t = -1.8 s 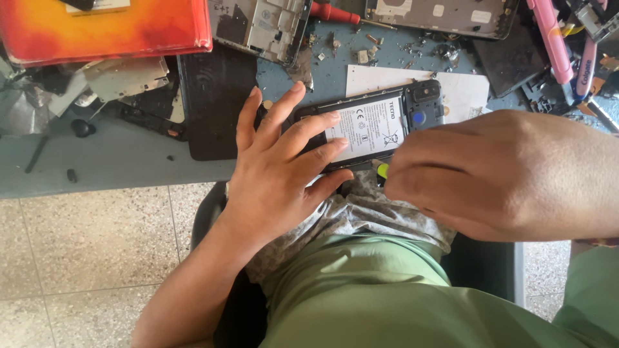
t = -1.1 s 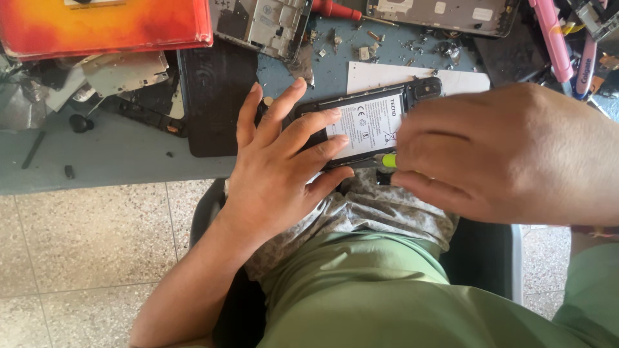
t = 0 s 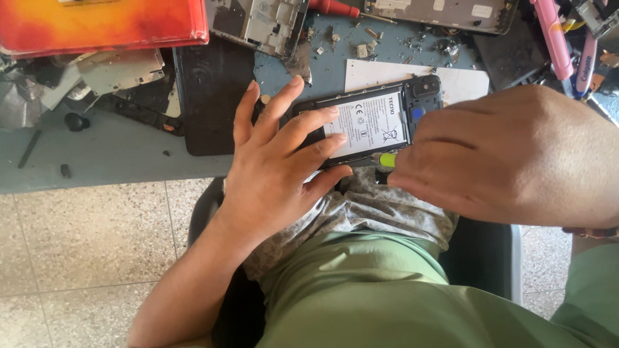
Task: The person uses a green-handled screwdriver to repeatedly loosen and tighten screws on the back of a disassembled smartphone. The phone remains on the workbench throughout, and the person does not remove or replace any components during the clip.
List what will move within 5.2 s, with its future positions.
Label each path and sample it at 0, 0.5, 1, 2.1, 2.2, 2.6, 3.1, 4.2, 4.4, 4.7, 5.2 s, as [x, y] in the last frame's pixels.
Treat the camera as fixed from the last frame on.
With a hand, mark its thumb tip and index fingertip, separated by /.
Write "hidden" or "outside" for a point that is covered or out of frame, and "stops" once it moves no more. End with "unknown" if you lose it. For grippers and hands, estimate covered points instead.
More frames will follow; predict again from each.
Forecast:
green-handled screwdriver: [390, 159] [390, 163] [396, 164] [417, 183] [437, 187] [406, 170] [409, 165] hidden hidden [258, 325] [499, 170]
left hand: [346, 173]/[337, 143] [347, 173]/[338, 143] [348, 172]/[338, 143] [352, 173]/[342, 145] [353, 172]/[343, 144] [355, 174]/[348, 145] [357, 174]/[350, 145] [360, 171]/[351, 140] [359, 171]/[352, 139] [357, 168]/[349, 135] [365, 158]/[357, 127]
right hand: [416, 187]/[406, 163] [420, 200]/[407, 174] [422, 196]/[405, 174] [437, 199]/[440, 178] [436, 193]/[443, 173] [379, 164]/[400, 146] [388, 164]/[396, 148] unknown

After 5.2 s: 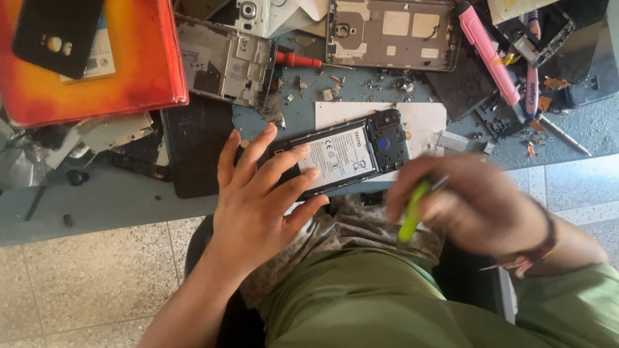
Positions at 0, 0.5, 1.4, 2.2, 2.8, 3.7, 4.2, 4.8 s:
green-handled screwdriver: [413, 213] [475, 112] [473, 118] [439, 122] [424, 134] stops
right hand: [429, 211]/[391, 194] [497, 117]/[489, 71] [476, 122]/[517, 91] [437, 131]/[467, 86] [420, 141]/[439, 106] [408, 142]/[430, 115] [412, 145]/[430, 118] [399, 146]/[430, 111]

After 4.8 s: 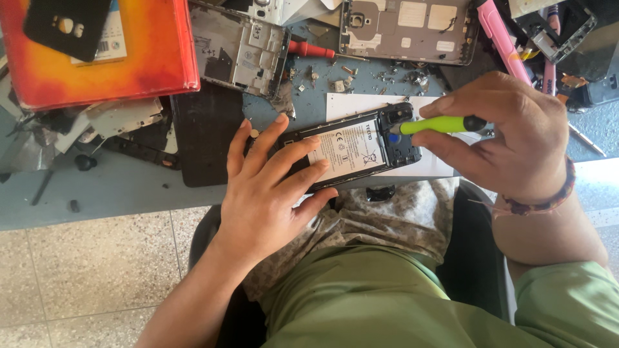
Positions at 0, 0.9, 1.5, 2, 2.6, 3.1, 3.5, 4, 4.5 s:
green-handled screwdriver: [439, 125] [449, 139] [447, 128] [448, 126] [497, 89] [437, 92] [439, 91] [525, 55] [537, 53]
right hand: [414, 138]/[449, 102] [428, 147]/[430, 119] [425, 140]/[449, 102] [428, 139]/[452, 99] [481, 88]/[522, 64] [424, 95]/[445, 81] [428, 88]/[442, 79] [546, 53]/[530, 54] [557, 58]/[547, 54]

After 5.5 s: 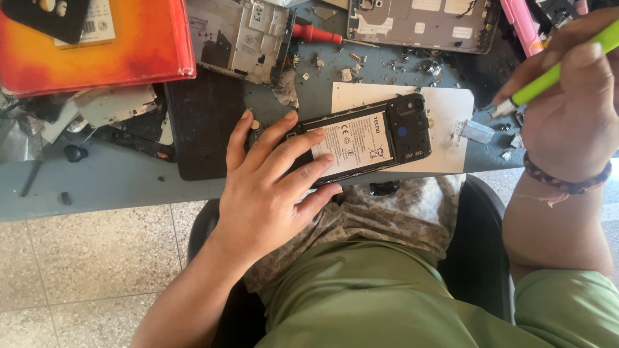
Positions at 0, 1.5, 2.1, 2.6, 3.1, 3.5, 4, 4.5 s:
green-handled screwdriver: [551, 77] [388, 59] [392, 74] [374, 91] [394, 88] [375, 91] [373, 91] [458, 128]
left hand: [334, 192]/[327, 164] [331, 193]/[322, 166] [330, 192]/[319, 165] [332, 196]/[323, 168] [334, 197]/[325, 168] [335, 198]/[326, 168] [332, 198]/[322, 171] [326, 185]/[298, 138]
right hand: [571, 63]/[552, 65] [376, 67]/[363, 54] [383, 80]/[357, 60] [375, 98]/[359, 81] [391, 96]/[377, 77] [372, 97]/[348, 74] [370, 94]/[345, 74] [432, 137]/[426, 105]

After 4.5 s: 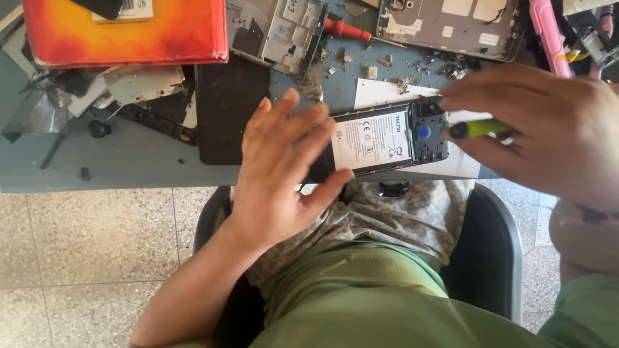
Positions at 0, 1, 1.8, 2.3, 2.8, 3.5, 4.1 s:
green-handled screwdriver: [479, 129] [482, 225] [513, 204] [596, 198] [585, 148] [582, 128] [581, 135]
left hand: [347, 174]/[328, 125] [369, 170]/[351, 147] [380, 174]/[357, 144] [376, 172]/[354, 144] [376, 177]/[352, 149] stops
right hand: [453, 136]/[450, 104] [488, 224]/[458, 211] [506, 221]/[495, 195] [560, 184]/[547, 183] [549, 136]/[561, 127] [565, 129]/[576, 118] [547, 127]/[565, 123]

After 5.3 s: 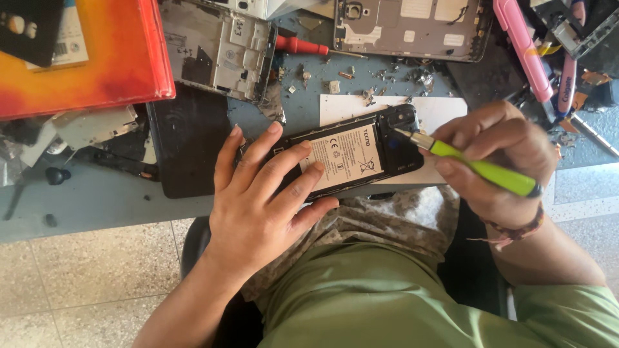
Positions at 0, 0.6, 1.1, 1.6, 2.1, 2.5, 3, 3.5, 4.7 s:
green-handled screwdriver: [469, 163] [479, 140] [466, 144] [460, 138] [488, 162] [530, 142] [511, 156] [476, 149] [323, 192]
left hand: [332, 202]/[315, 172] [330, 200]/[314, 170] [330, 202]/[312, 172] [331, 204]/[312, 176] [330, 201]/[311, 174] [332, 202]/[313, 174] [330, 203]/[311, 175] [326, 204]/[309, 161] [296, 219]/[224, 158]
right hand: [445, 160]/[477, 150] [477, 150]/[517, 103] [455, 150]/[509, 103] [450, 143]/[486, 109] [477, 163]/[501, 136] [500, 144]/[513, 118] [531, 162]/[495, 138] [500, 167]/[504, 132] [318, 198]/[324, 158]

